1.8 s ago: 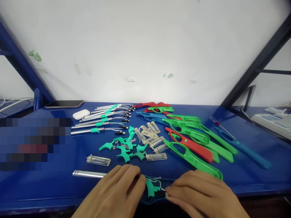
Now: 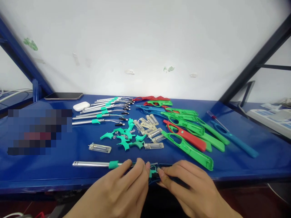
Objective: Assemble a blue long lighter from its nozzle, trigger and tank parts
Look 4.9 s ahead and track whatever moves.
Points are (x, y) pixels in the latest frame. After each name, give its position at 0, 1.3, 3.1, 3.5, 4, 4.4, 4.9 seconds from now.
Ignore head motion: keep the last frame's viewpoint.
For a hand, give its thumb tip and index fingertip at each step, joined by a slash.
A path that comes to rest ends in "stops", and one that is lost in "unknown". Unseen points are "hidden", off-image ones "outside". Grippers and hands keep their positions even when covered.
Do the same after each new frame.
clear fuel tank: (100, 148) (98, 148) (148, 178) (170, 154) (170, 154) (169, 155) (161, 165)
left hand: (147, 188)/(150, 177) (118, 165)/(133, 162) (146, 181)/(147, 159) (113, 134)/(115, 137) (114, 133)/(115, 139) (120, 132)/(120, 136) (151, 155)/(152, 164)
right hand: (166, 180)/(158, 178) (167, 181)/(161, 173) (155, 186)/(150, 173) (169, 154)/(165, 151) (170, 155)/(165, 153) (170, 156)/(165, 154) (166, 165)/(158, 159)

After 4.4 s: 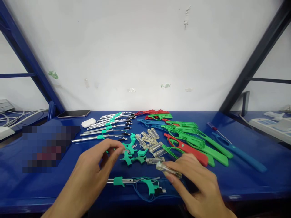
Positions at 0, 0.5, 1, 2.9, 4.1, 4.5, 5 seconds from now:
clear fuel tank: (169, 170) (161, 181) (161, 180) (175, 174) (171, 172) (168, 173) (168, 173)
left hand: (124, 148)/(123, 151) (152, 170)/(153, 179) (149, 169)/(148, 171) unknown
right hand: (170, 171)/(164, 169) (166, 181)/(159, 175) (166, 180)/(159, 173) (177, 174)/(168, 170) (176, 166)/(170, 171) (174, 169)/(167, 172) (173, 169)/(167, 172)

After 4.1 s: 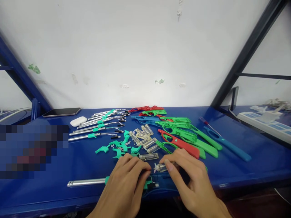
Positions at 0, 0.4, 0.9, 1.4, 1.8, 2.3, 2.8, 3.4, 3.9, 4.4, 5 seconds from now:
silver nozzle tube with green collar: (100, 181) (99, 181) (98, 180) (98, 180) (99, 179) (101, 177) (101, 174) (101, 174) (102, 176) (103, 177) (101, 179)
clear fuel tank: (164, 167) (160, 169) (160, 169) (159, 169) (159, 168) (160, 167) (158, 169) (159, 169) (160, 175) stops
left hand: (144, 170)/(151, 175) (146, 170)/(153, 173) (145, 169)/(154, 172) (146, 169)/(153, 172) (145, 170)/(152, 173) (145, 169)/(152, 169) (143, 171)/(151, 173) (144, 173)/(152, 166) (148, 185)/(152, 172) (150, 187)/(149, 171) (150, 191)/(145, 171)
right hand: (168, 161)/(162, 167) (166, 164)/(160, 168) (166, 164)/(159, 168) (164, 166)/(157, 168) (165, 166)/(157, 168) (166, 164)/(158, 165) (165, 166)/(156, 166) (165, 166)/(157, 165) (166, 173)/(160, 174) (167, 176)/(158, 175) (166, 178)/(158, 177)

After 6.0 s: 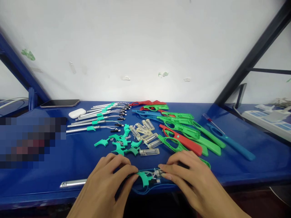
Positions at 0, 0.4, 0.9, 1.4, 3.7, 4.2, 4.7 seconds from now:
silver nozzle tube with green collar: (86, 182) (89, 181) (91, 181) (93, 180) (96, 173) (96, 173) (76, 175)
blue lower lighter shell: (157, 181) (157, 181) (157, 181) (158, 181) (152, 173) (152, 173) (147, 175)
green trigger with black igniter: (145, 179) (145, 179) (146, 179) (147, 180) (143, 171) stops
clear fuel tank: (160, 173) (160, 172) (160, 173) (161, 173) (161, 166) (161, 166) hidden
blue upper lighter shell: (231, 143) (231, 143) (231, 143) (231, 143) (234, 139) (159, 166) (146, 171)
left hand: (131, 171)/(139, 172) (131, 180)/(139, 174) (131, 178)/(141, 177) (133, 181)/(147, 166) (143, 177)/(145, 158) (120, 170)/(130, 146) (119, 170)/(129, 162)
right hand: (166, 174)/(158, 172) (166, 174)/(157, 172) (166, 175)/(158, 173) (166, 175)/(158, 168) (239, 138)/(238, 134) (184, 176)/(176, 159) (162, 176)/(152, 165)

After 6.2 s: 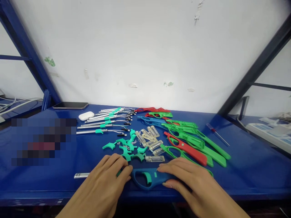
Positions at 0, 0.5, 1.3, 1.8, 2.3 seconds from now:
silver nozzle tube with green collar: (90, 175) (97, 165) (96, 170) (91, 180) (84, 178)
blue lower lighter shell: (153, 181) (157, 182) (159, 186) (160, 192) (159, 189)
green trigger with black igniter: (148, 177) (154, 181) (159, 186) (162, 193) (159, 190)
blue upper lighter shell: (156, 176) (161, 178) (163, 181) (166, 186) (164, 184)
left hand: (118, 173)/(134, 173) (126, 173)/(138, 168) (126, 173)/(141, 169) (117, 190)/(140, 178) (118, 186)/(138, 175)
right hand: (166, 182)/(157, 173) (159, 186)/(153, 169) (161, 189)/(155, 173) (163, 195)/(154, 181) (161, 197)/(159, 173)

